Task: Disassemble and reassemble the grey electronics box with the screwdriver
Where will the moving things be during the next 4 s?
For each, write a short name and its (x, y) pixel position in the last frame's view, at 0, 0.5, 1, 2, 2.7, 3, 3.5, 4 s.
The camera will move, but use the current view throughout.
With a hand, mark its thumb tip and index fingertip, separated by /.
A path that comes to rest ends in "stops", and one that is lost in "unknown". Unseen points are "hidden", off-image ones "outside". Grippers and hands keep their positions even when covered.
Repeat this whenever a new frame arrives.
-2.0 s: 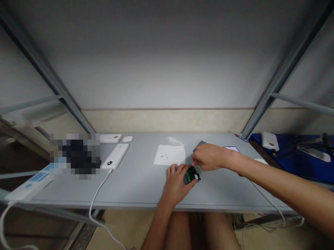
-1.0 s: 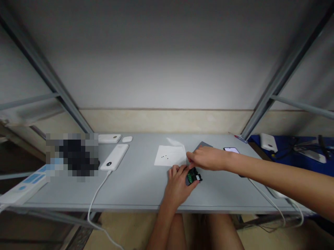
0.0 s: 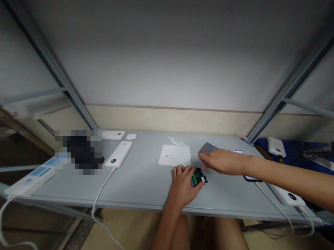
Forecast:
grey electronics box cover with red label: (208, 149) (208, 149) (208, 149) (209, 154) (217, 168) (219, 169) (216, 175) (209, 175)
left hand: (203, 184)/(199, 170) (203, 183)/(200, 170) (203, 183)/(200, 170) (204, 189)/(201, 170) (205, 192)/(203, 173) (205, 190)/(201, 170) stops
right hand: (203, 167)/(204, 165) (205, 174)/(197, 164) unknown

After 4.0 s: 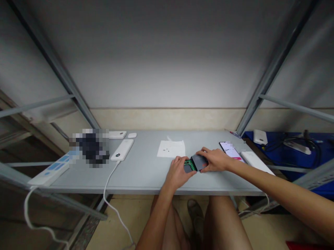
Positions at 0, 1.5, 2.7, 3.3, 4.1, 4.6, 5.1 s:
red-handled screwdriver: hidden (183, 138) (180, 143) stops
grey electronics box cover with red label: (200, 162) (191, 165) stops
left hand: (195, 173)/(191, 160) (172, 164)/(176, 157) (169, 155)/(174, 150) (168, 150)/(168, 147) (170, 150)/(169, 150) (170, 150)/(169, 151) (170, 150)/(168, 148)
right hand: (202, 172)/(197, 156) (190, 133)/(186, 135) (186, 142)/(182, 142) stops

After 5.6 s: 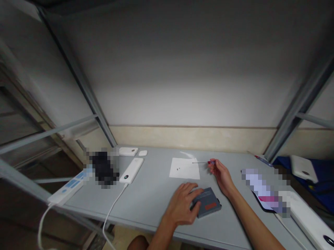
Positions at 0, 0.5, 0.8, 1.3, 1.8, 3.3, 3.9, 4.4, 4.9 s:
red-handled screwdriver: (207, 162) (213, 167) (224, 175) (229, 173) (218, 161) (210, 160) (208, 165) (212, 162) (213, 162)
grey electronics box cover with red label: (206, 202) (209, 202) (210, 201) (206, 184) (204, 186) (208, 191) stops
small black screw: (193, 163) (199, 167) (209, 173) (215, 173) (209, 175) hidden hidden hidden hidden
left hand: (199, 206)/(204, 192) (216, 234)/(213, 194) (216, 232)/(223, 197) (220, 198)/(204, 169) (219, 204)/(203, 173) (220, 206)/(208, 176) (219, 203)/(210, 177) (219, 203)/(210, 176) (221, 203)/(210, 173)
right hand: (215, 160)/(210, 160) (222, 165)/(218, 165) (234, 174)/(230, 174) (239, 170)/(233, 170) (223, 150)/(219, 157) (211, 156)/(204, 157) (210, 160)/(208, 161) (211, 161)/(211, 160) (213, 159)/(211, 159)

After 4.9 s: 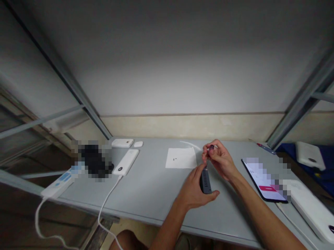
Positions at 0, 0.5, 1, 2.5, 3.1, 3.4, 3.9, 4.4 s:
red-handled screwdriver: (209, 152) (214, 151) (193, 153) (201, 156) (200, 156) (199, 156) (201, 156) (204, 155)
grey electronics box cover with red label: (206, 181) (205, 179) (202, 182) (198, 181) stops
small black screw: hidden hidden hidden (187, 166) (186, 166) (185, 165) (187, 166) (194, 164)
left hand: (218, 194)/(207, 163) (217, 195)/(204, 162) (213, 196)/(202, 166) (186, 167)/(186, 166) (187, 166)/(187, 168) (186, 167)/(186, 168) (186, 166)/(187, 169) (188, 170)/(192, 172)
right hand: (209, 149)/(208, 148) (211, 148)/(218, 150) (198, 153)/(195, 153) (206, 147)/(202, 153) (205, 148)/(202, 154) (204, 149)/(201, 155) (205, 148)/(202, 155) (204, 150)/(204, 151)

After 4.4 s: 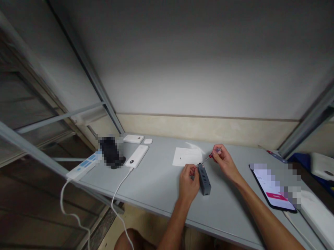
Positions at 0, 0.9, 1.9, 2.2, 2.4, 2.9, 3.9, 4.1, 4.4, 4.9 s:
red-handled screwdriver: (211, 156) (222, 160) (215, 162) stops
small black screw: (201, 163) (212, 176) hidden hidden hidden hidden hidden hidden hidden hidden
left hand: (195, 168)/(198, 171) (211, 192)/(211, 174) (212, 188)/(213, 174) (212, 188)/(213, 174) (212, 189)/(213, 173) (212, 189)/(212, 172) (210, 187)/(211, 177) (210, 187)/(211, 179) (208, 185)/(211, 182) (209, 183)/(210, 183)
right hand: (212, 150)/(212, 152) (226, 153)/(221, 147) (217, 159)/(212, 156) (217, 159)/(212, 155) (217, 159)/(212, 155) (215, 162)/(209, 158) (218, 160)/(213, 156) (220, 159)/(214, 155) (220, 158)/(215, 154) (218, 160)/(212, 156)

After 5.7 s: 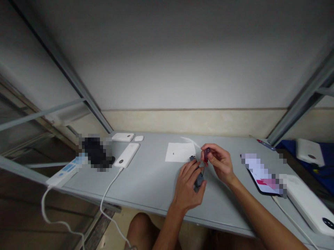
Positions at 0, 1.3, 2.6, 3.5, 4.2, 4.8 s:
right hand: (207, 155)/(201, 151) (204, 157)/(200, 153) (207, 156)/(206, 157) (209, 152)/(204, 159) (204, 158)/(199, 159) (206, 158)/(208, 161)

